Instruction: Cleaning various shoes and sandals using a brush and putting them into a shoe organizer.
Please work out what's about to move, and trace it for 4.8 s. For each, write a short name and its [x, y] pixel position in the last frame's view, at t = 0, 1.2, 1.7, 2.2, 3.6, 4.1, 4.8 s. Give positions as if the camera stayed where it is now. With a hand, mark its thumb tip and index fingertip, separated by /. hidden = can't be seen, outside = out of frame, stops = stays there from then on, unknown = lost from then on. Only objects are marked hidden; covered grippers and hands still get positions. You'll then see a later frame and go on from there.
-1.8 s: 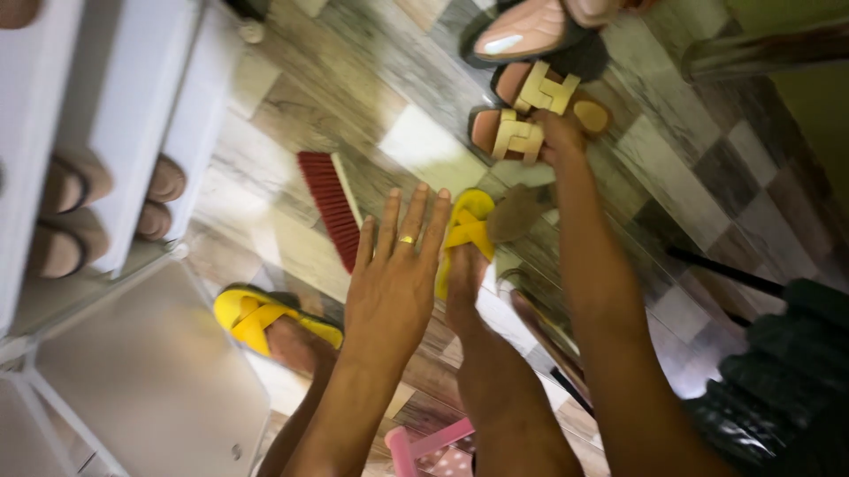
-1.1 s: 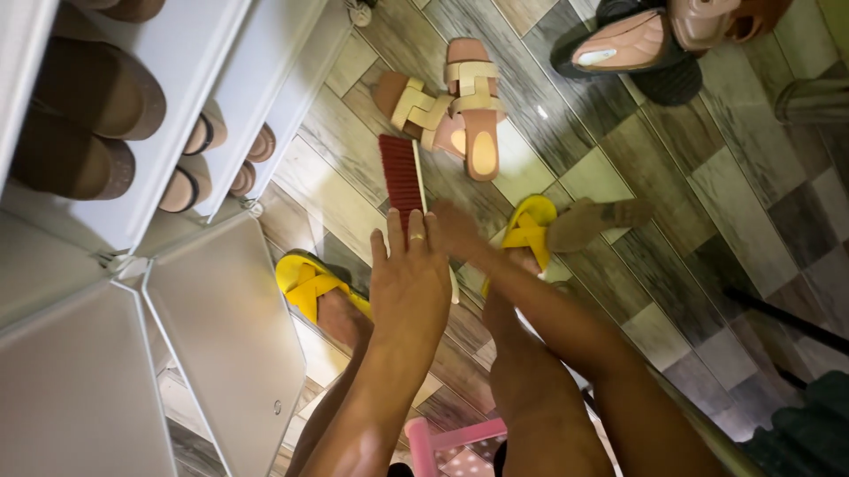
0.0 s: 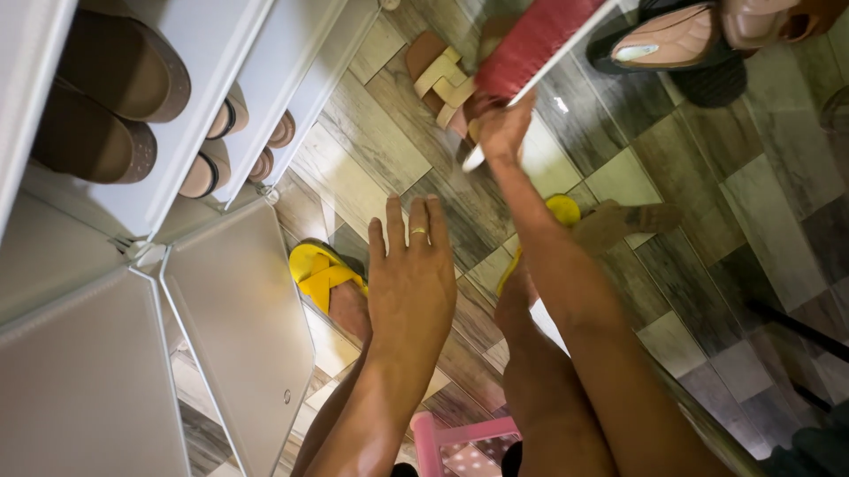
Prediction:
red-bristled hand brush: [537, 56] [495, 55] [748, 99] hidden outside hidden hidden
tan sandal with cream straps: [443, 82] [443, 82] [436, 137] [361, 379] [348, 402] [296, 402] [345, 385]
tan sandal with cream straps: [488, 46] [488, 46] [504, 48] [469, 213] [493, 264] [455, 265] [337, 213]
left hand: [436, 250]/[426, 198] [438, 253]/[434, 209] [473, 357]/[483, 290] outside outside outside outside
right hand: [513, 85]/[511, 72] [488, 101]/[492, 94] [536, 204]/[547, 180] outside outside unknown

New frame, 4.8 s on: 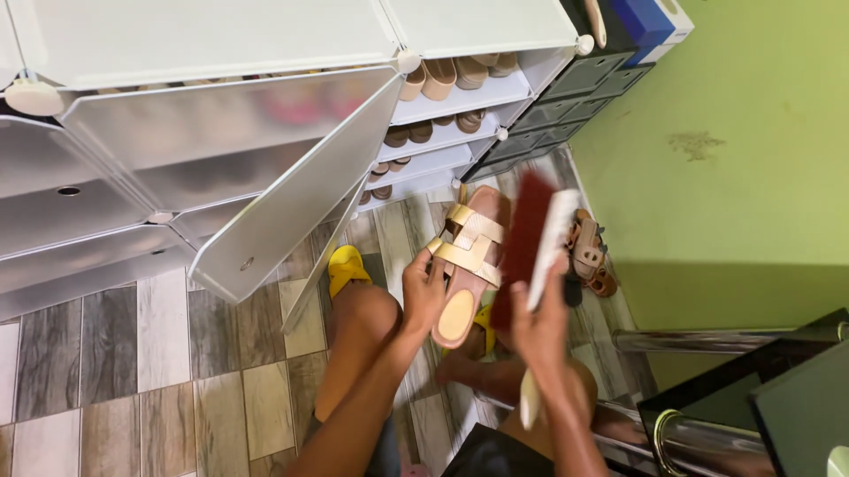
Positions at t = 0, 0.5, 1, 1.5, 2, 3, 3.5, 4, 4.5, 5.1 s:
red-bristled hand brush: [537, 258] [586, 281] [544, 295] [526, 304] [525, 298] [550, 253] [506, 250] [484, 253] [552, 276] [476, 302]
tan sandal with cream straps: [468, 261] [471, 269] [488, 290] [443, 283] [461, 281] [468, 277] [466, 267] [483, 285] [452, 267] [464, 247]
tan sandal with cream straps: [448, 232] [459, 244] [470, 256] [480, 268] [480, 247] [438, 280] [435, 276] [451, 293] [488, 307] [512, 279]
left hand: [441, 253]/[447, 244] [448, 261]/[461, 265] [468, 278]/[476, 274] [457, 273]/[462, 280] [475, 284]/[466, 264] [478, 333]/[491, 329] [477, 326]/[487, 324] [478, 321]/[479, 319] [462, 298]/[476, 287] [451, 266]/[452, 255]
right hand: [512, 292]/[551, 256] [555, 316]/[596, 284] [517, 333]/[560, 306] [510, 328]/[546, 299] [531, 343]/[577, 312] [555, 295]/[545, 256] [531, 290]/[526, 250] [522, 288]/[495, 254] [523, 308]/[554, 271] [485, 345]/[521, 308]

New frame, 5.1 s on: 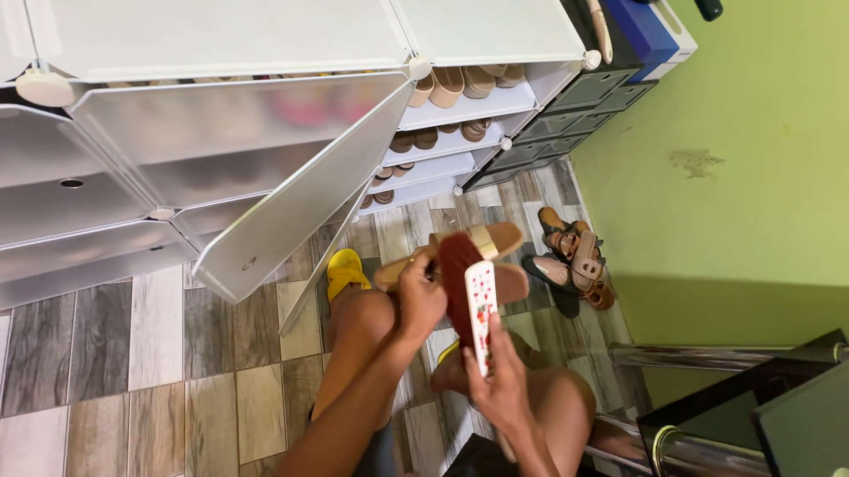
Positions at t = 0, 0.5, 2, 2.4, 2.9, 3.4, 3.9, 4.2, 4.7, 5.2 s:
red-bristled hand brush: [472, 302] [454, 319] [482, 275] [461, 306] [480, 348] [501, 273] [552, 258] [478, 283] [471, 296] [511, 274]
tan sandal with cream straps: [458, 249] [460, 240] [435, 286] [425, 262] [481, 243] [460, 249] [470, 245] [467, 232] [462, 221] [467, 226]
tan sandal with cream straps: [504, 281] hidden [496, 225] [479, 224] [489, 296] [527, 287] [496, 286] [515, 272] [503, 252] [475, 277]
left hand: [447, 267]/[448, 256] [438, 264]/[436, 255] [437, 265]/[450, 270] [434, 263]/[445, 258] [467, 273]/[462, 259] [463, 286]/[475, 271] [460, 288]/[472, 276] [460, 282]/[468, 261] [457, 268]/[448, 259] [461, 268]/[453, 263]
right hand: [481, 344]/[516, 307] [457, 364]/[473, 318] [492, 320]/[524, 288] [477, 343]/[506, 305] [506, 321]/[536, 292] [511, 319]/[537, 275] [536, 298]/[575, 261] [478, 332]/[510, 292] [464, 339]/[499, 307] [488, 321]/[537, 291]

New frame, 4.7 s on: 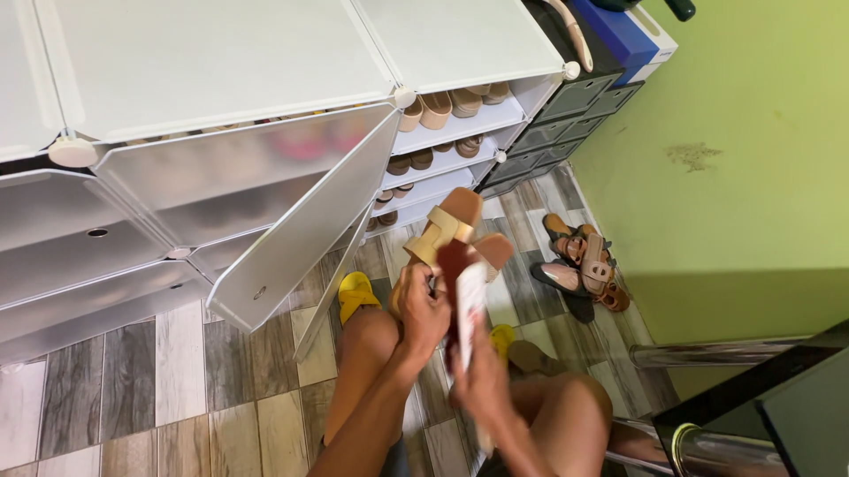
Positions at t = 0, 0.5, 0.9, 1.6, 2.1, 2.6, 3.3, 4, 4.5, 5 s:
red-bristled hand brush: [464, 305] [500, 277] [529, 282] [483, 304] [497, 257] stops
tan sandal with cream straps: [442, 233] [450, 237] [453, 240] [489, 206] [481, 190] [484, 187] [465, 185] [448, 191] [457, 179] [457, 179]
tan sandal with cream straps: [486, 257] [465, 285] [477, 276] [505, 226] [504, 203] [504, 203] [490, 173] [477, 187] [481, 180] [478, 179]
left hand: [444, 279]/[433, 272] [449, 278]/[439, 275] [443, 277]/[437, 269] [472, 238]/[474, 224] [474, 228]/[464, 224] [483, 230]/[471, 227] [490, 230]/[486, 208] stops
right hand: [463, 348]/[493, 312] [482, 326]/[525, 290] [510, 320]/[551, 289] [488, 291]/[499, 273] [482, 269]/[483, 265] [466, 245]/[470, 244] [468, 197]/[471, 184] [436, 205]/[435, 194] [465, 210]/[469, 190] [459, 197]/[468, 180]

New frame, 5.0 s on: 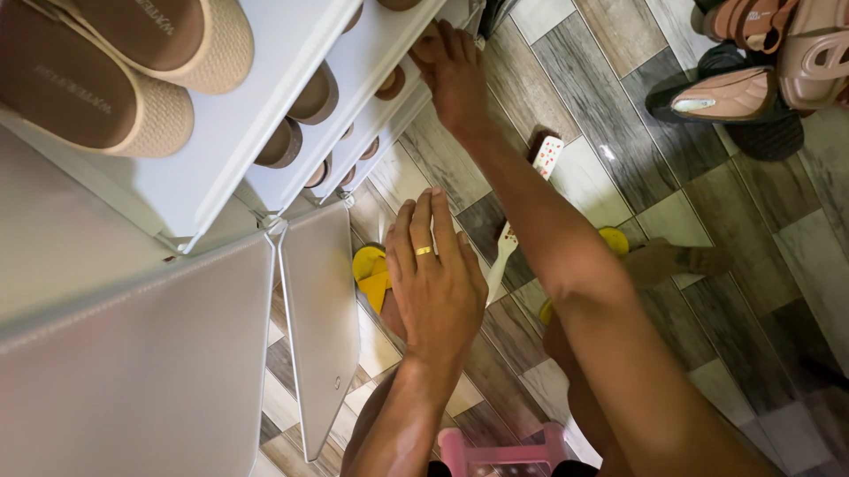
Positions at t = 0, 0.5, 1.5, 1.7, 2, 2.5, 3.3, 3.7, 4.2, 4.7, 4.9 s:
tan sandal with cream straps: [427, 45] [448, 27] stops
beige rubber slide with cutouts: [674, 261] [674, 261] [674, 261] [674, 261] [674, 261] [674, 261] [674, 261] [591, 150] [590, 149] [576, 123] [549, 129]
beige rubber slide with cutouts: [816, 53] [816, 53] [816, 53] [816, 53] outside outside [632, 73] [611, 70] [592, 86] [531, 101] [495, 110]
left hand: [460, 236]/[437, 192] [583, 269]/[601, 219] [586, 280]/[611, 223] [561, 269]/[593, 209] [648, 235]/[710, 171] [565, 193]/[595, 128] [519, 199]/[531, 151] [529, 190]/[534, 156] [532, 189]/[532, 165] [522, 191]/[505, 167] [488, 174]/[451, 144]
right hand: [426, 70]/[423, 27] [603, 182]/[642, 159] [654, 177]/[672, 160] [734, 135]/[780, 96] [718, 106]/[768, 62] [716, 112]/[728, 88] [563, 201]/[606, 157] [569, 185]/[592, 126] [547, 172]/[566, 151] [551, 163]/[541, 155] [527, 171]/[517, 165]

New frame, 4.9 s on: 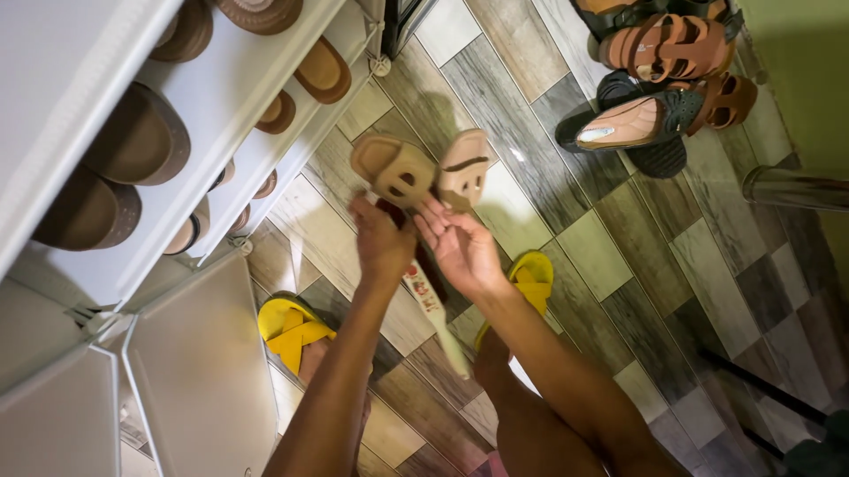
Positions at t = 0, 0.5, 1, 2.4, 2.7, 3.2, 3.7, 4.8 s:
red-bristled hand brush: [418, 278] [386, 321] [500, 186] [765, 393] hidden hidden hidden hidden
beige rubber slide with cutouts: [463, 170] [420, 154] [423, 144] outside outside outside hidden outside
beige rubber slide with cutouts: [394, 170] [355, 150] [352, 142] outside outside outside hidden outside
left hand: [410, 215]/[365, 188] [384, 208]/[384, 202] [407, 172]/[390, 149] [399, 404]/[321, 339] outside outside outside outside
right hand: [448, 212]/[438, 205] [389, 274]/[398, 257] [472, 253]/[494, 209] [664, 435]/[740, 329] unknown

